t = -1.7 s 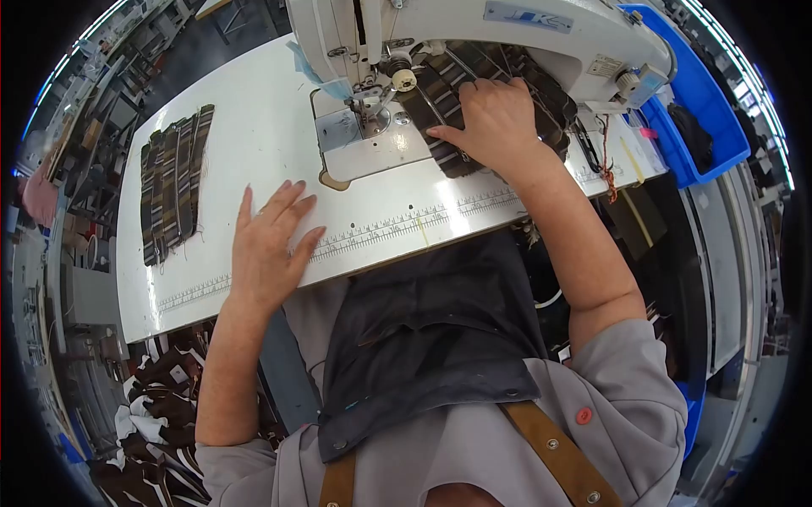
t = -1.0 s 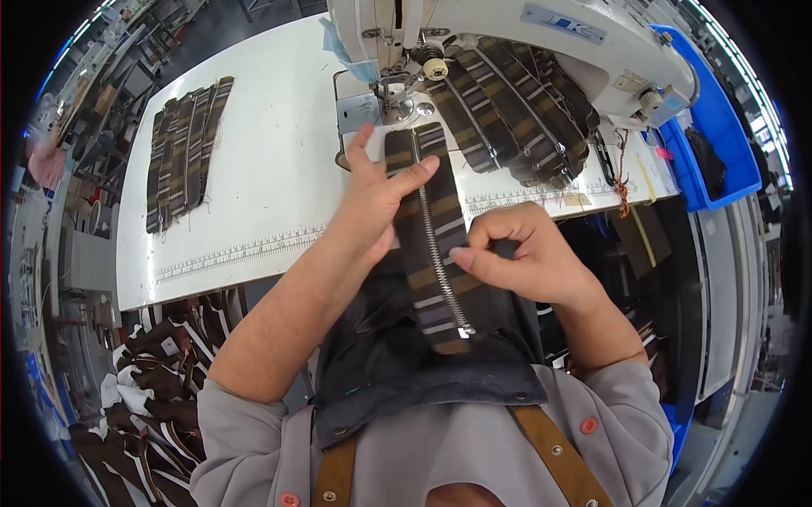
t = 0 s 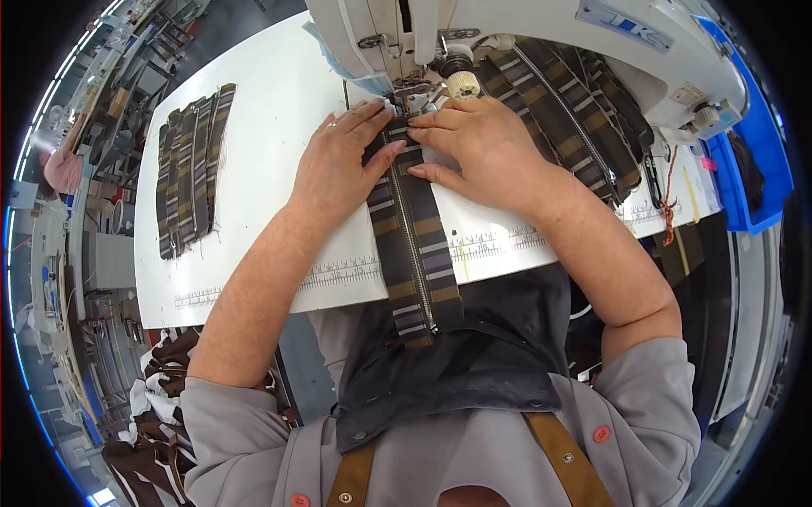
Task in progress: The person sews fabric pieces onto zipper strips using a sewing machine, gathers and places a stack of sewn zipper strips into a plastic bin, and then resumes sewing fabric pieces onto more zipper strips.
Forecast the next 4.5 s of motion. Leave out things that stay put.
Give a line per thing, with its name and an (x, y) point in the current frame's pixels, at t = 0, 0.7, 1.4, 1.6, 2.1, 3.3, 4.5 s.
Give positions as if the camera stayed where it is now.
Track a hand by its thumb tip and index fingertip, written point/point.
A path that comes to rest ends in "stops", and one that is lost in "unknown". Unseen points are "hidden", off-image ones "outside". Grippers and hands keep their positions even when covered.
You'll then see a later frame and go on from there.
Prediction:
striped fabric zipper strip: (409, 231) (400, 225) (401, 194) (390, 168) (373, 122) (360, 199) (403, 237)
left hand: (398, 148)/(385, 111) (397, 140)/(383, 109) (402, 158)/(396, 125) (399, 157)/(396, 126) (395, 153)/(394, 127) (396, 151)/(397, 144) (401, 153)/(395, 121)
right hand: (418, 173)/(418, 135) (417, 171)/(420, 138) (416, 174)/(418, 135) (414, 175)/(417, 133) (416, 174)/(417, 132) (435, 157)/(431, 138) (418, 167)/(419, 136)

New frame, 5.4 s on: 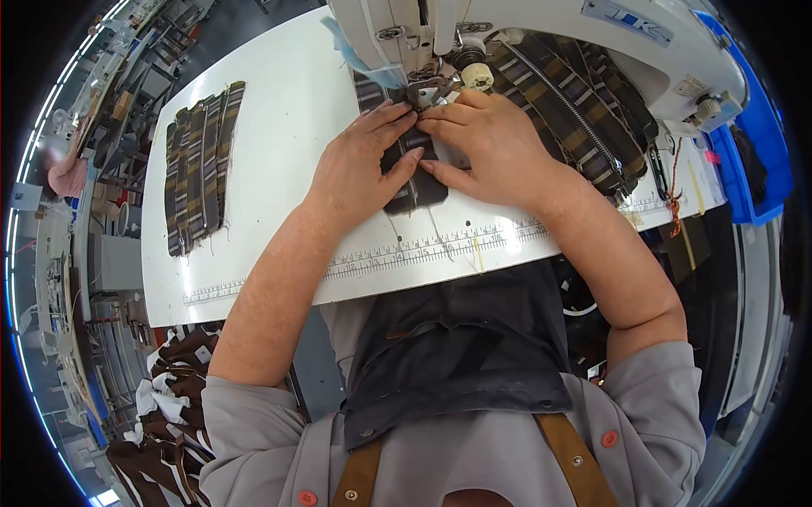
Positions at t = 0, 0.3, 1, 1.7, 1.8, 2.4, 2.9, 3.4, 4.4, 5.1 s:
striped fabric zipper strip: (401, 142) (389, 114) (365, 70) (197, 154) stops
striped fabric zipper strip: (571, 105) (571, 105) (571, 105) (575, 114) (570, 108) (506, 252) (416, 253) (413, 232) (419, 201) (397, 134)
left hand: (417, 154)/(409, 121) (415, 154)/(409, 119) (380, 121)/(396, 98) (206, 215)/(210, 192) (207, 222)/(208, 196) (288, 183)/(282, 160) (405, 183)/(399, 123) (411, 175)/(403, 134) (411, 164)/(409, 121) (405, 159)/(409, 129)
right hand: (431, 164)/(429, 128) (431, 162)/(429, 126) (439, 157)/(444, 132) (552, 102)/(572, 62) (556, 96)/(576, 69) (542, 238)/(548, 237) (451, 206)/(452, 163) (431, 176)/(428, 135) (433, 174)/(433, 128) (434, 167)/(433, 127)

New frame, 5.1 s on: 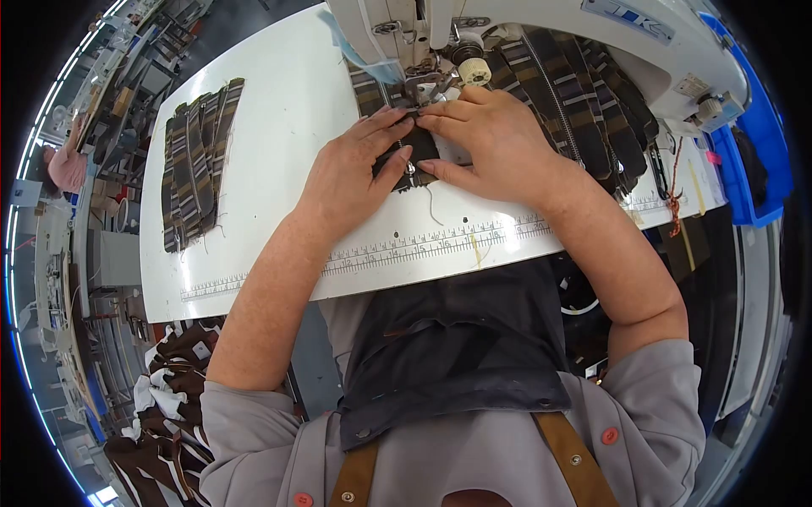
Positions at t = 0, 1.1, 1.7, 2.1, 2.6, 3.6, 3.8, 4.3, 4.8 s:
striped fabric zipper strip: (395, 129) (337, 168) (367, 228) (410, 226) (411, 218) (396, 125) (389, 107) (365, 79) (357, 67)
left hand: (402, 155)/(406, 125) (394, 126)/(398, 118) (389, 158)/(397, 122) (407, 152)/(399, 119) (412, 157)/(404, 116) (408, 158)/(405, 119) (409, 157)/(405, 120) (391, 122)/(391, 88) (362, 115)/(384, 93)
right hand: (431, 163)/(431, 123) (437, 155)/(440, 123) (440, 163)/(436, 140) (432, 159)/(429, 124) (431, 167)/(430, 127) (430, 167)/(429, 122) (431, 167)/(430, 121) (428, 166)/(431, 126) (453, 142)/(456, 117)

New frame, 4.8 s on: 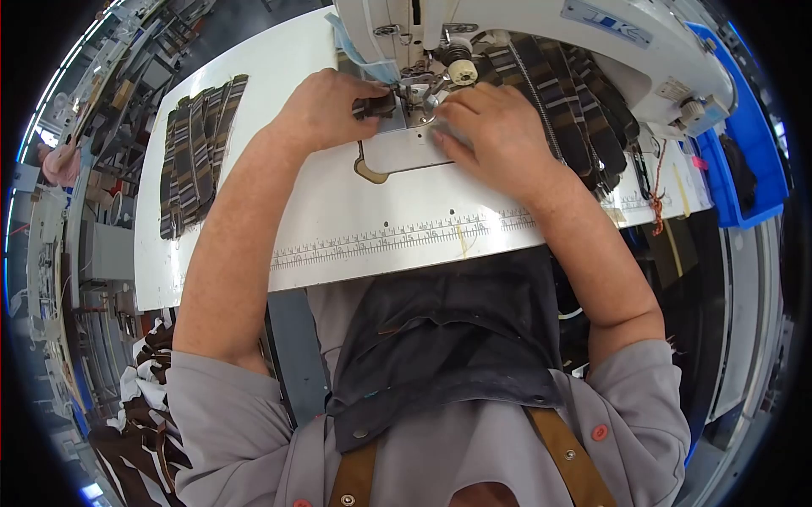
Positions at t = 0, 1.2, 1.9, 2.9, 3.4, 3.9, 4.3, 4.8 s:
striped fabric zipper strip: (355, 70) (207, 146) stops
striped fabric zipper strip: (539, 101) (422, 277) (400, 226) (413, 199) (395, 145) (382, 107) (370, 80) (332, 167)
left hand: (359, 113)/(380, 94) (424, 168)/(386, 113) (405, 156)/(397, 129) (406, 149)/(405, 122) (401, 152)/(401, 123) (400, 142)/(397, 125) (385, 114)/(390, 98) (395, 134)/(391, 122)
right hand: (442, 139)/(446, 116) (439, 319)/(442, 299) (420, 161)/(421, 131) (425, 155)/(424, 118) (425, 154)/(423, 119) (421, 157)/(422, 123) (419, 155)/(422, 122) (429, 149)/(427, 126)

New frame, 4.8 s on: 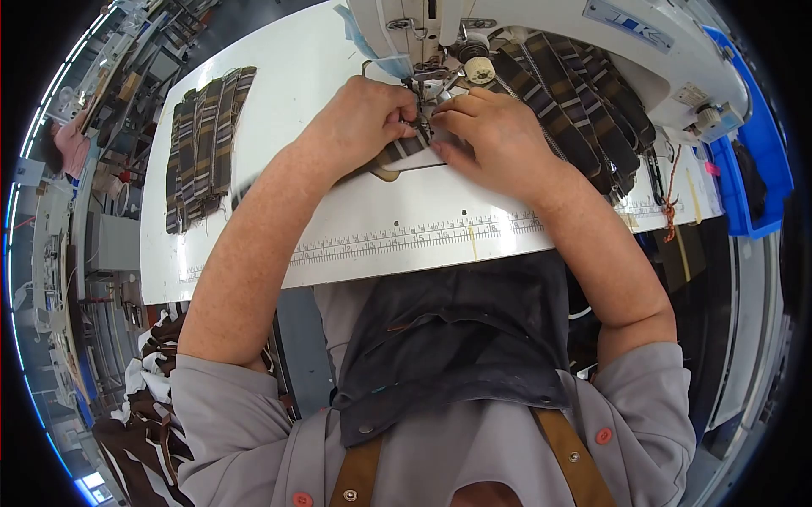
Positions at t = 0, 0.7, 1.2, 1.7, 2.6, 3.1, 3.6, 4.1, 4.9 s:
striped fabric zipper strip: (340, 165) (417, 222) (426, 213) (414, 163) (387, 86) (360, 56) (216, 121) (211, 136) (211, 136)
striped fabric zipper strip: (535, 112) (535, 112) (535, 112) (535, 112) (535, 112) (535, 112) (528, 129) (509, 239) (412, 216)
left hand: (406, 130)/(402, 118) (411, 137)/(408, 110) (417, 138)/(415, 109) (415, 143)/(413, 107) (411, 134)/(410, 105) (379, 111)/(401, 98) (225, 159)/(229, 154) (426, 168)/(400, 128) (406, 164)/(408, 120)
right hand: (441, 147)/(439, 123) (435, 148)/(430, 121) (431, 153)/(433, 118) (431, 155)/(434, 118) (431, 154)/(435, 117) (444, 137)/(452, 113) (511, 110)/(522, 64) (515, 182)/(508, 159) (434, 179)/(434, 124)

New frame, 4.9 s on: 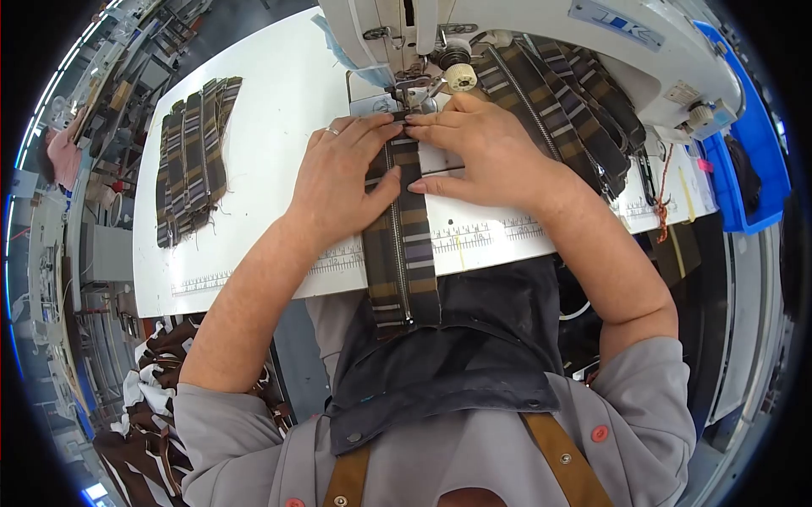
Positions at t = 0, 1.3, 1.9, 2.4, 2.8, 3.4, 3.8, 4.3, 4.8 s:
striped fabric zipper strip: (397, 228) (405, 222) (395, 173) (381, 129) (372, 97) (318, 110) (365, 232) (387, 250) (407, 231)
left hand: (391, 174)/(393, 129) (405, 161)/(398, 119) (399, 165)/(397, 130) (394, 154)/(393, 129) (388, 138)/(390, 115) (390, 127)/(397, 113) (409, 157)/(414, 145) (382, 185)/(399, 154) (392, 161)/(393, 120)
right hand: (420, 189)/(419, 132) (420, 173)/(421, 128) (419, 169)/(421, 127) (421, 167)/(419, 128) (420, 166)/(419, 128) (419, 163)/(421, 130) (434, 149)/(437, 135) (427, 173)/(428, 152) (419, 160)/(422, 130)

